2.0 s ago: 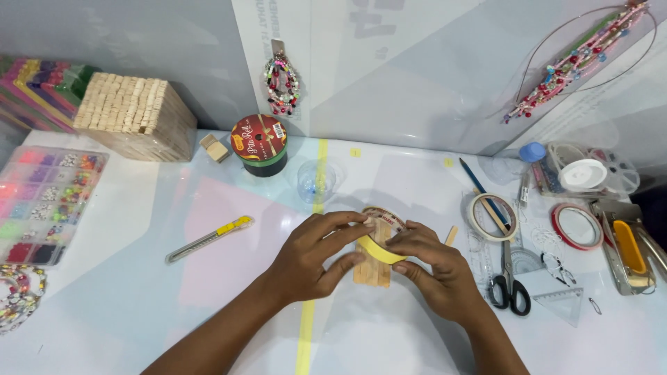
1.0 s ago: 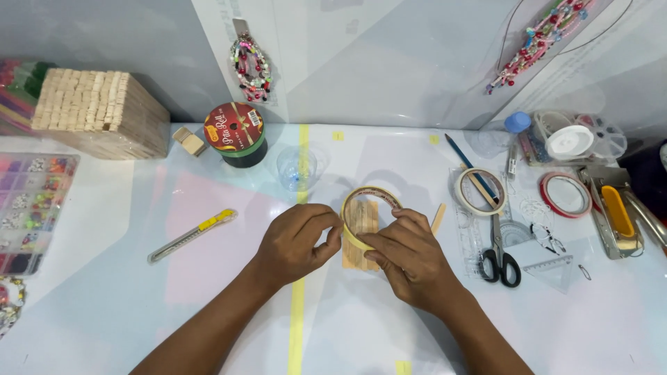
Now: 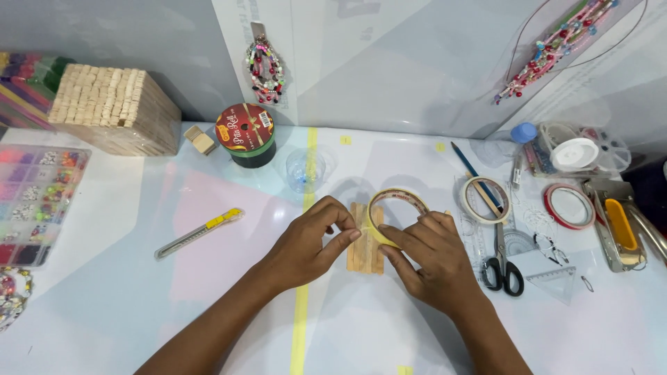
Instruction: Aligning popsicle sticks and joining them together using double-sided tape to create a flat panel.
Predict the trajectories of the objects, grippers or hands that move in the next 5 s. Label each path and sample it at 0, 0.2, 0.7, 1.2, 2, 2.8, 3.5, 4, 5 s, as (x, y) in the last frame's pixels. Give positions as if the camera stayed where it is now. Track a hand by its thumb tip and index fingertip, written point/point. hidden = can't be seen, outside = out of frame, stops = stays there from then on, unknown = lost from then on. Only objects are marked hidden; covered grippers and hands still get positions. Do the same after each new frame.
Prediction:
yellow double-sided tape roll: (397, 217) (407, 218) (425, 225) (420, 227) (427, 218) (427, 218) (425, 219) (425, 230) (431, 227)
left hand: (355, 233)/(350, 235) (356, 232)/(348, 237) (359, 225)/(358, 233) (361, 220)/(361, 214) (368, 214)/(373, 220) (369, 225)/(370, 226) (361, 227)/(365, 227) (361, 225)/(359, 228) (354, 215)/(350, 217)
right hand: (381, 244)/(381, 229) (385, 242)/(389, 225) (405, 225)/(398, 219) (410, 219)/(401, 221) (412, 212)/(402, 214) (412, 212)/(401, 214) (415, 212)/(404, 212) (402, 213)/(399, 213) (406, 212)/(407, 212)

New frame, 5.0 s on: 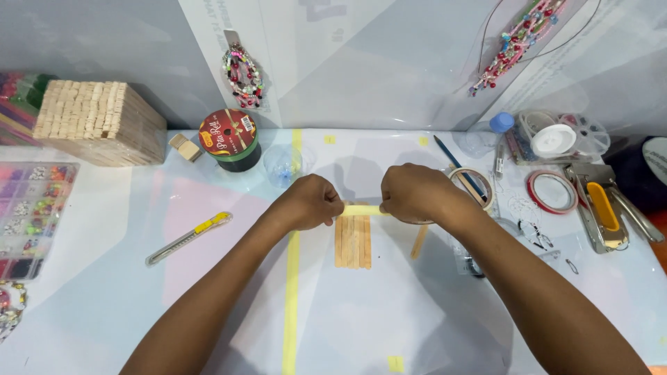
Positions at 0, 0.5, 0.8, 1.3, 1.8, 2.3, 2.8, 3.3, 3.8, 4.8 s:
yellow double-sided tape roll: (414, 217) (407, 217) (407, 218) (413, 214) (418, 209) (424, 204) (425, 204) (425, 204) hidden hidden
left hand: (339, 209)/(336, 212) (334, 204)/(331, 206) (336, 205)/(331, 206) (337, 206)/(331, 205) (335, 206)/(330, 207) (332, 207)/(331, 207) (344, 219)/(349, 222) (348, 236)/(358, 215) (359, 249)/(364, 214) (344, 217)/(352, 187)

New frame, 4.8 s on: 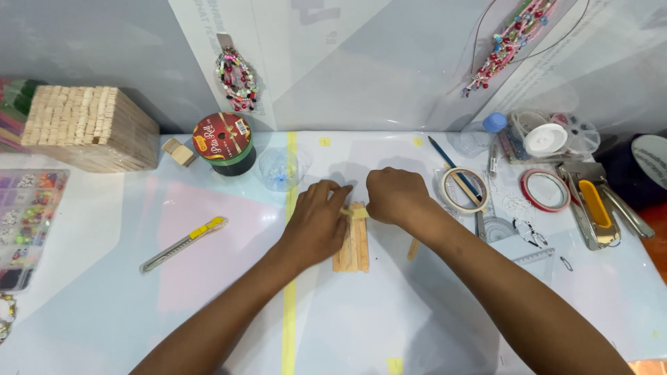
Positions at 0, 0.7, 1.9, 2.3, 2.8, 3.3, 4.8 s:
yellow double-sided tape roll: hidden hidden (369, 228) (369, 228) (376, 236) (385, 236) (382, 231)
popsicle stick panel: (352, 239) (368, 243) (335, 248) (334, 246) (340, 237) (340, 233) (339, 230)
left hand: (340, 219)/(347, 190) (379, 223)/(385, 204) (349, 224)/(349, 226) stops
right hand: (384, 193)/(381, 201) (382, 200)/(381, 201) (364, 225)/(357, 223) (359, 223)/(352, 220) (361, 225)/(357, 225) (361, 223)/(358, 224) (363, 230)/(360, 229)

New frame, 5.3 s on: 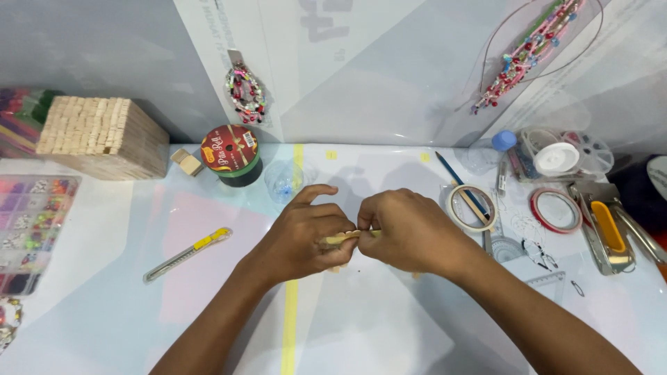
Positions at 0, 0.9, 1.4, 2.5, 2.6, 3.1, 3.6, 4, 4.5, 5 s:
yellow double-sided tape roll: (393, 224) (403, 189) stops
popsicle stick panel: (339, 243) (334, 247) (349, 264) (342, 265) (341, 266) (350, 272) (358, 273) (353, 270) stops
left hand: (355, 237)/(352, 235) (326, 216)/(326, 219) (341, 233)/(339, 228) (321, 271)/(329, 251) (321, 271)/(328, 259) (341, 273)/(350, 251) (356, 278)/(356, 248) (346, 272)/(349, 252) stops
right hand: (364, 235)/(371, 242) (383, 186)/(378, 159) (357, 259)/(347, 245) (393, 273)/(386, 255) (375, 294)/(367, 275) (376, 278)/(364, 261) (374, 262)/(364, 252) (365, 262)/(351, 248) (363, 264)/(350, 249) (369, 258)/(365, 244)

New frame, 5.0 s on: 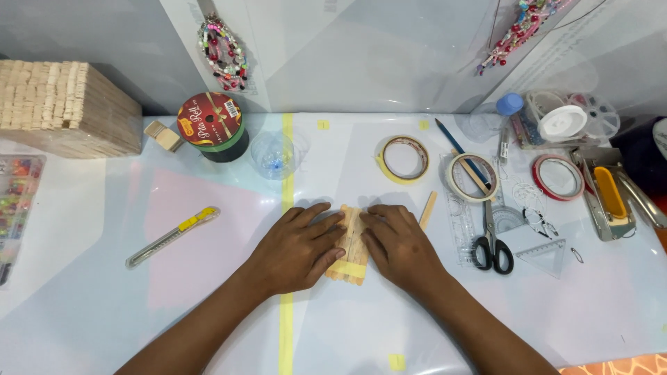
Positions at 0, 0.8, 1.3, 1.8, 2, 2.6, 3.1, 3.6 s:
left hand: (342, 250)/(347, 231) (349, 272)/(355, 247) (353, 272)/(358, 242) (350, 260)/(355, 234) (351, 266)/(358, 245) (356, 276)/(361, 252) (356, 275)/(361, 252) (336, 243)/(344, 225)
right hand: (367, 233)/(362, 219) (371, 233)/(365, 225) (371, 231)/(364, 222) (382, 223)/(373, 211) (382, 227)/(373, 219) (376, 230)/(368, 223) (379, 225)/(370, 213) (398, 180)/(398, 177)

